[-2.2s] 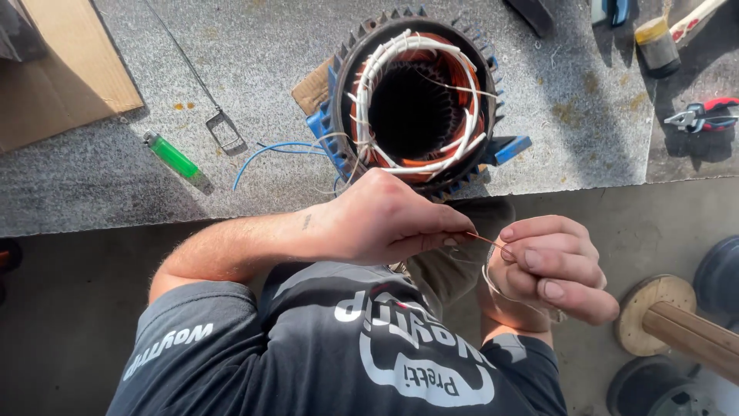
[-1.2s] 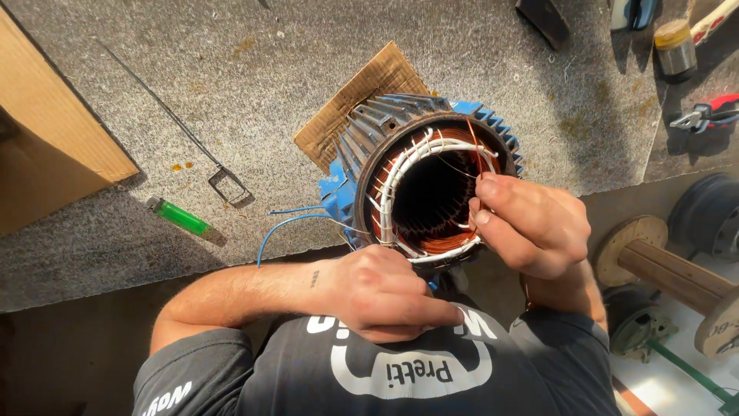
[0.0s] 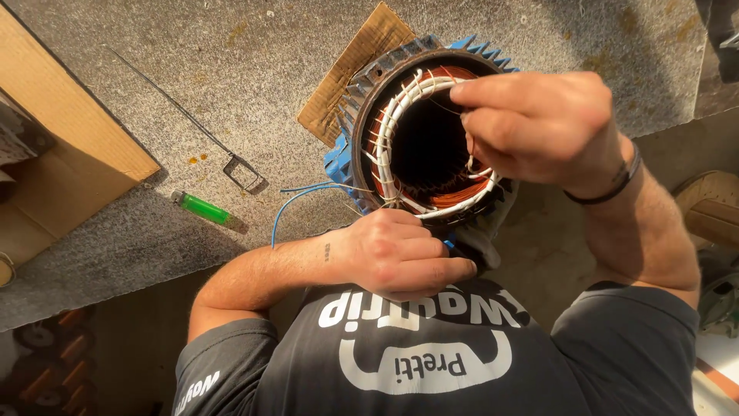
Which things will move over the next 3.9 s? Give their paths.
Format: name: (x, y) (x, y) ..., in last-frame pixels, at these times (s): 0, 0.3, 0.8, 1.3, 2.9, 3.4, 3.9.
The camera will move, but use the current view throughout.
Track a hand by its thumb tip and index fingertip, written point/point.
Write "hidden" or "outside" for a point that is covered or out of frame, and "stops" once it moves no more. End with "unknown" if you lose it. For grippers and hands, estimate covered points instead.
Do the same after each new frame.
copper wire lacing needle: (455, 86) (470, 94) hidden hidden hidden (610, 314) (581, 280)
white lacing string: (471, 156) (489, 147) hidden hidden (482, 237) (496, 192) (485, 187)
left hand: (447, 275)/(469, 267) (445, 276)/(467, 269) (440, 271)/(461, 264) (416, 116)/(410, 117) unknown
right hand: (468, 120)/(474, 120) (477, 84)/(474, 80) unknown

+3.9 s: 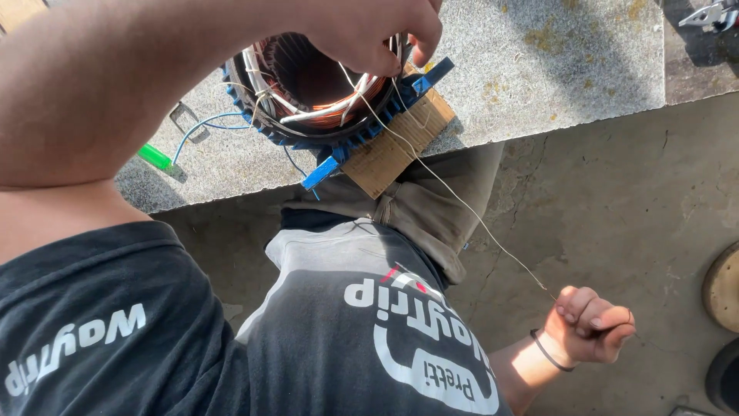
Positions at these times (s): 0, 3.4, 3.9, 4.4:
blue electric motor stator with copper windings: (323, 75) (336, 67) (332, 69) (332, 72)
white lacing string: (453, 194) hidden hidden (415, 217)
left hand: (402, 72)/(419, 61) (300, 7)/outside (314, 3)/outside (351, 182)/(363, 158)

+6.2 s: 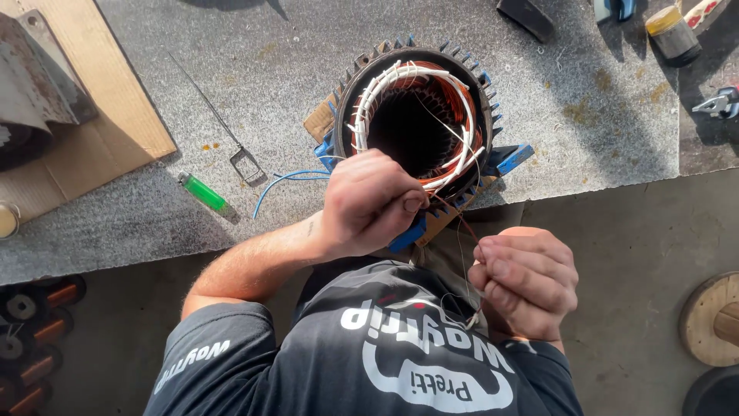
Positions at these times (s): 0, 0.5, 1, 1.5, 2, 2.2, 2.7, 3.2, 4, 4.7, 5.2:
blue electric motor stator with copper windings: (416, 127) (418, 132) (413, 131) (416, 129) (420, 127) (417, 126) (426, 130) (425, 122) (422, 108) (424, 108) (429, 113)
copper wire lacing needle: (464, 224) (469, 112) (443, 80) (436, 68) (442, 70) (443, 69) (460, 73) (476, 77) (442, 93) (459, 41) hidden
white lacing string: (462, 260) (452, 209) (440, 186) (441, 174) (447, 173) (448, 168) (458, 152) (465, 163) (427, 108) (469, 103) (465, 106)
left hand: (419, 198)/(418, 198) (408, 111)/(407, 51) (396, 101)/(411, 48) (398, 92)/(415, 43) (392, 95)/(416, 49) (392, 95)/(420, 49) (393, 96)/(417, 60) unknown
right hand: (469, 269)/(497, 289) (466, 131)/(474, 142) (445, 112)/(452, 119) (445, 101)/(448, 111) (451, 92)/(456, 106) (456, 92)/(458, 104) (490, 88)/(485, 97) (486, 93)/(483, 105) (460, 116)/(470, 120) (459, 66)/(477, 54) unknown

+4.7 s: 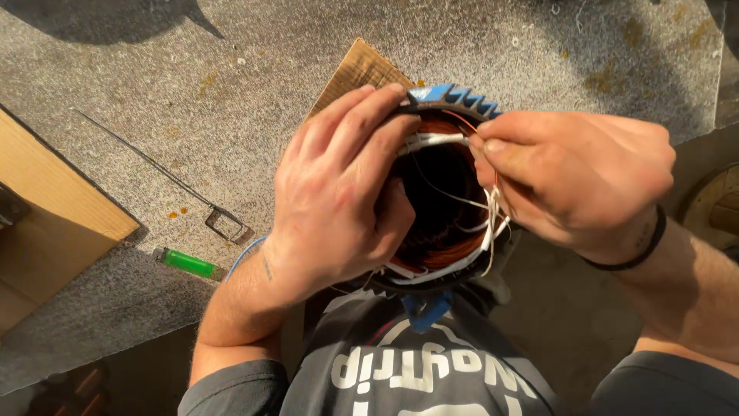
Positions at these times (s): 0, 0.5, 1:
blue electric motor stator with copper windings: (425, 194) (435, 210) (454, 216)
white lacing string: (493, 220) (481, 197) (472, 180)
left hand: (395, 187)/(408, 115) (385, 171)/(405, 129) (433, 210)/(459, 189)

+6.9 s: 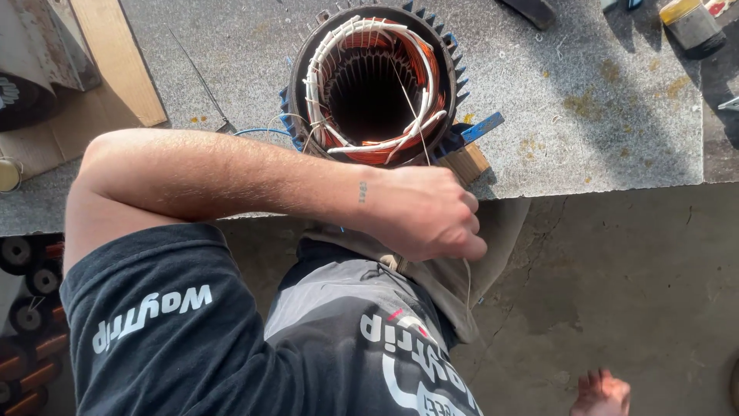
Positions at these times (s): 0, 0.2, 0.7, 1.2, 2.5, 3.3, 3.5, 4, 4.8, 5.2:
blue electric motor stator with copper windings: (375, 90) (375, 90) (375, 90) (375, 90) (375, 90) (369, 104) (360, 98) (359, 100) (364, 93) (379, 111)
copper wire lacing needle: hidden hidden hidden hidden (494, 247) (506, 95) (488, 78) (430, 17) (364, 32) (404, 36)
white lacing string: (423, 144) (422, 151) (434, 172) (426, 175) (468, 260) (506, 189) (510, 176) (383, 84) (374, 68) (417, 77)
left hand: (456, 254)/(454, 243) (448, 267)/(450, 258) (434, 285)/(445, 272) (444, 292)/(450, 277) (438, 225)/(446, 206) unknown
right hand: (626, 368)/(613, 372) (596, 303)/(582, 306) (501, 280)/(493, 240) (502, 310)/(500, 243) (532, 298)/(541, 283) (576, 136)/(571, 96) (561, 115)/(546, 91) (467, 39)/(474, 5) (380, 60)/(369, 36) (388, 36)/(383, 25)

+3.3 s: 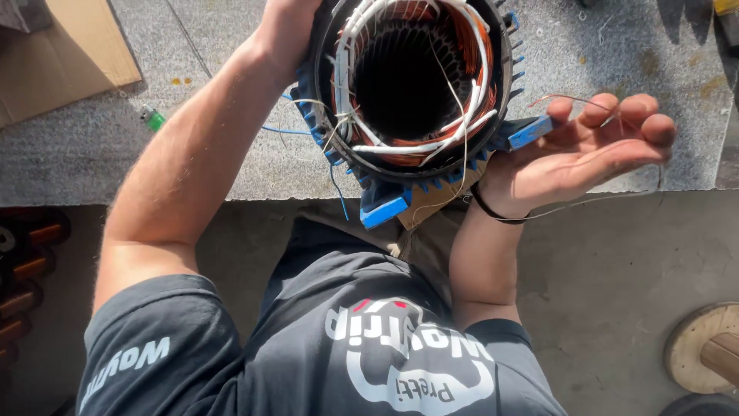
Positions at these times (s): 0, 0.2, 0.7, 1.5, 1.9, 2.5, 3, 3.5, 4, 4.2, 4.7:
blue electric motor stator with copper windings: (410, 87) (398, 76) (410, 90) (418, 81) (429, 104) (427, 122) stops
copper wire lacing needle: (577, 101) (566, 78) outside outside (481, 12) (457, 26) outside outside outside outside hidden
white lacing string: (554, 208) (560, 193) (441, 71) (440, 54) (491, 73) (483, 100) (471, 92) (446, 78) (456, 85) (455, 87) (461, 93)
right hand: (655, 168)/(657, 117) (641, 139)/(624, 102) (573, 37)/outside (444, 39)/(441, 8) (459, 7)/outside (452, 17)/outside outside (430, 4)/(452, 9) outside/(453, 10) outside/(451, 3) (439, 8)/(452, 8)

